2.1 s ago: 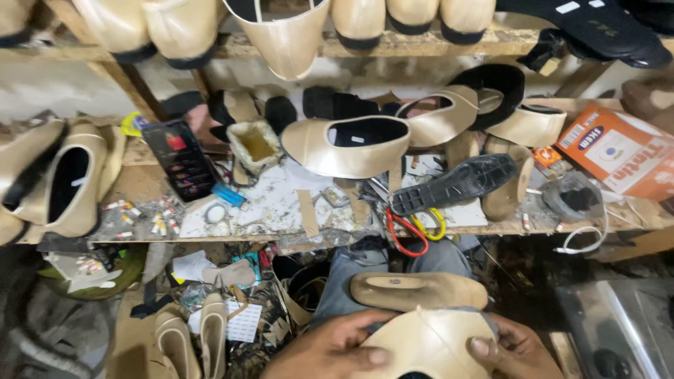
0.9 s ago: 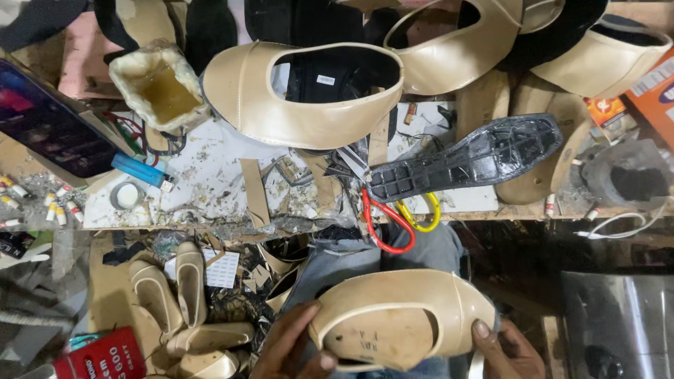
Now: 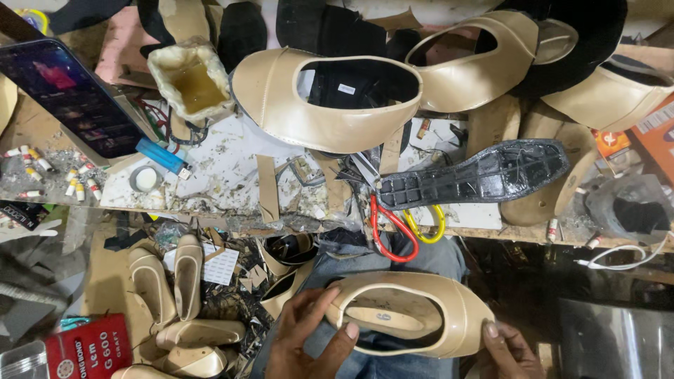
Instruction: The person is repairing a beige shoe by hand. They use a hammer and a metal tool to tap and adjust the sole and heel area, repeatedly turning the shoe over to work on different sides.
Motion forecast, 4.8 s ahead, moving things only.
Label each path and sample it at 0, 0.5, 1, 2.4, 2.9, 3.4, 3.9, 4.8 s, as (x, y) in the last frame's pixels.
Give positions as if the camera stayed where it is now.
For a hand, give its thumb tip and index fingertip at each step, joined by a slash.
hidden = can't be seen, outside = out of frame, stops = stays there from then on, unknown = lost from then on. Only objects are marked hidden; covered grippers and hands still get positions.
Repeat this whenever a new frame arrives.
beige shoe upper: (411, 313) (399, 314) (392, 311) (373, 291) (356, 292) (334, 291) (270, 277) (275, 267)
wooden shoe last: (392, 314) (392, 314) (392, 314) (364, 310) (339, 289) (273, 307) (245, 299) (254, 279)
black rubber sole: (476, 175) (476, 175) (476, 175) (476, 175) (476, 175) (476, 175) (464, 159) (518, 45)
scissors with red and yellow handles: (400, 218) (400, 218) (400, 218) (400, 218) (400, 218) (400, 218) (400, 218) (424, 208)
left hand: (351, 328)/(335, 292) (341, 325)/(326, 293) (334, 323)/(318, 293) (394, 344)/(390, 304) (414, 324)/(427, 295) (382, 321)/(393, 274) (268, 262)/(269, 226) (273, 249)/(262, 212)
right hand: (489, 327)/(485, 322) (482, 320)/(481, 322) (470, 323)/(469, 324) (458, 317)/(461, 314) (473, 327)/(453, 312) (505, 356)/(505, 313) (453, 182)/(466, 148) (433, 227)/(433, 197)

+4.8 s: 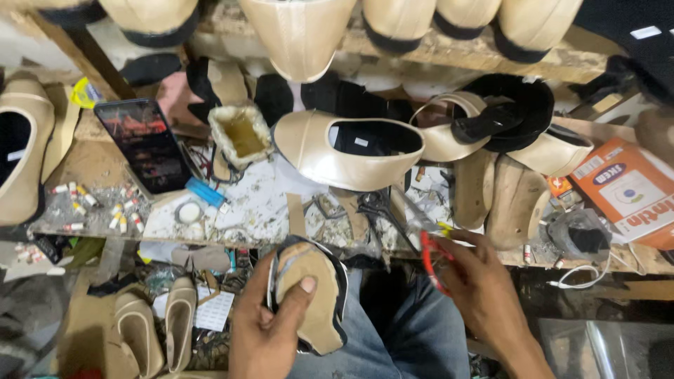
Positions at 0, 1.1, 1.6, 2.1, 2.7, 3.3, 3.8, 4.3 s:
beige shoe upper: (309, 297) (357, 321) (384, 374) outside (374, 357) (342, 318) (396, 357) (395, 327)
wooden shoe last: (311, 297) (356, 319) (366, 351) (359, 363) (356, 330) (340, 310) (385, 343) (379, 327)
scissors with red and yellow handles: (432, 244) (444, 231) stops
dark metal pincers: (381, 214) (485, 238) outside outside outside outside stops
left hand: (309, 280)/(295, 248) (380, 336)/(375, 289) outside outside outside/(437, 352) (351, 325)/(329, 281) outside (328, 336)/(318, 308)
right hand: (439, 262)/(437, 236) (467, 252)/(455, 240) outside outside outside outside/(415, 348) outside/(485, 364) (470, 334)/(462, 319)

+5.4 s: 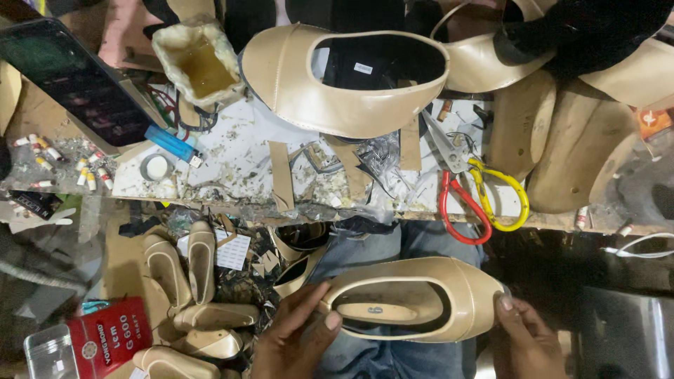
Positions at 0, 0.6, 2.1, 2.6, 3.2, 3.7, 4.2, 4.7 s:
beige shoe upper: (413, 300) (412, 303) (422, 287) (415, 291) (404, 299) (371, 297) (341, 287) (319, 269)
wooden shoe last: (395, 303) (399, 312) (400, 285) (396, 276) (378, 300) (352, 278) (341, 287) (321, 273)
left hand: (335, 322)/(326, 288) (349, 334)/(333, 299) (299, 303)/(304, 292) (295, 297)/(309, 293) (446, 340)/(433, 283) (410, 319)/(407, 256) (369, 308)/(353, 239) (325, 262)/(331, 227)
right hand: (505, 304)/(496, 300) (500, 305)/(495, 304) (545, 252)/(541, 251) (520, 223)/(518, 231) (490, 311)/(501, 289) (451, 321)/(441, 263) (389, 267)/(370, 177) (361, 263)/(391, 217)

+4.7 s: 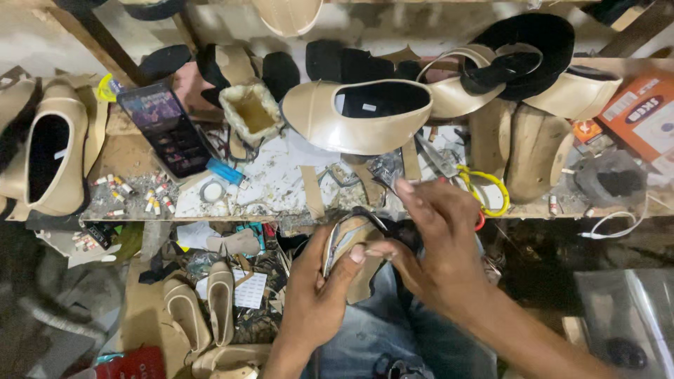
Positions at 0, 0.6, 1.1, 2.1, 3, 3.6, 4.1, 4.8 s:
beige shoe upper: (353, 253) (368, 289) (373, 306) (371, 282) (405, 337) (379, 294) (403, 318) (392, 306)
wooden shoe last: (355, 256) (368, 289) (363, 295) (371, 282) (393, 317) (369, 284) (389, 301) (380, 295)
dark metal pincers: (400, 371) (428, 370) (413, 373) (475, 331) outside (438, 333) outside (474, 350)
left hand: (356, 248)/(356, 227) (386, 302)/(372, 272) (402, 333)/(401, 295) (374, 290)/(362, 255) (467, 376)/(466, 358) (405, 324)/(406, 281) (443, 359)/(453, 327) (423, 338)/(439, 302)
right hand: (385, 246)/(406, 195) (419, 368)/(419, 370) outside (463, 347)/(473, 315) outside (453, 369)/(448, 337) outside outside/(477, 351)

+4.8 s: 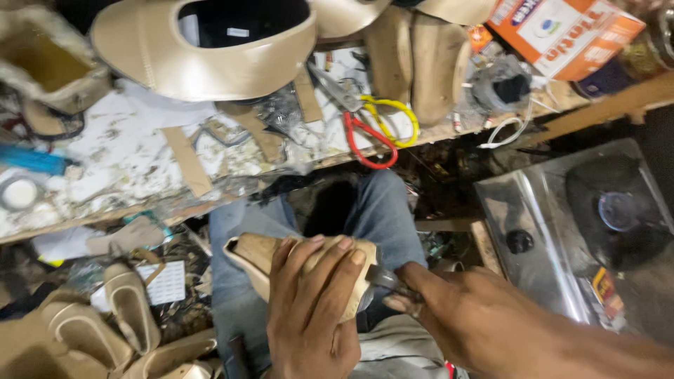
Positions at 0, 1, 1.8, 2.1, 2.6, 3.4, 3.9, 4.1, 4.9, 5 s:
beige shoe upper: (305, 272) (286, 249) (249, 231) (238, 229) (230, 238) (166, 280) (262, 280) (272, 244) (300, 273) (324, 263)
wooden shoe last: (290, 263) (282, 250) (250, 233) (246, 234) (239, 242) (170, 292) (258, 290) (272, 244) (302, 279) (325, 268)
dark metal pincers: (396, 286) (347, 236) (284, 237) (292, 214) (255, 163) (388, 294) hidden hidden hidden hidden
left hand: (345, 292)/(354, 254) (308, 254)/(304, 210) (253, 238)/(246, 200) (230, 244)/(220, 208) (227, 226)/(212, 186) outside (89, 236)/(112, 196) (132, 226)/(129, 202) (98, 274)/(94, 219) (139, 247)/(152, 212)
right hand: (411, 314)/(399, 282) (375, 272)/(379, 251) (294, 246)/(286, 222) (282, 237)/(288, 193) (231, 203)/(229, 173) (388, 309)/(388, 282) (402, 273)/(384, 238) (356, 310)/(373, 225) (433, 282)/(416, 232) (412, 290)/(422, 211)

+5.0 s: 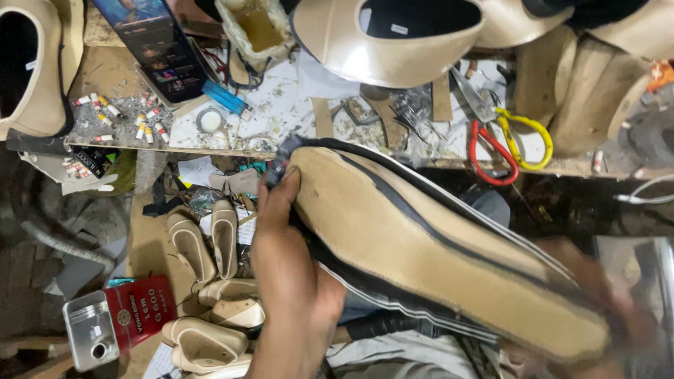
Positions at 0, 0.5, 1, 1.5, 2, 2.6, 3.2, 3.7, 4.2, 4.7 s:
beige shoe upper: (432, 253) (421, 178) (437, 174) (444, 176) (394, 202) (365, 256) (337, 206) (336, 205) (384, 197) (369, 196)
wooden shoe last: (432, 258) (439, 205) (455, 203) (459, 206) (394, 202) (385, 239) (336, 212) (335, 211) (390, 202) (377, 195)
dark metal pincers: hidden (493, 352) (493, 352) (493, 352) (493, 352) (493, 352) hidden hidden hidden (463, 317)
left hand: (292, 186)/(303, 163) (334, 239)/(360, 223) (344, 239)/(369, 225) (349, 241)/(374, 228) (272, 192)/(282, 178) (268, 220)/(263, 185) (268, 164)/(257, 133) (277, 160)/(262, 129) (381, 203)/(382, 168) (373, 201)/(370, 167)
right hand: (513, 312)/(547, 240) (454, 146)/(463, 94) (481, 130)/(477, 103) (486, 135)/(495, 107) (550, 227)/(495, 157) (463, 204)/(462, 247) (463, 273)/(396, 208) (394, 272)/(394, 218) (423, 233)/(426, 199) (453, 309)/(457, 301)

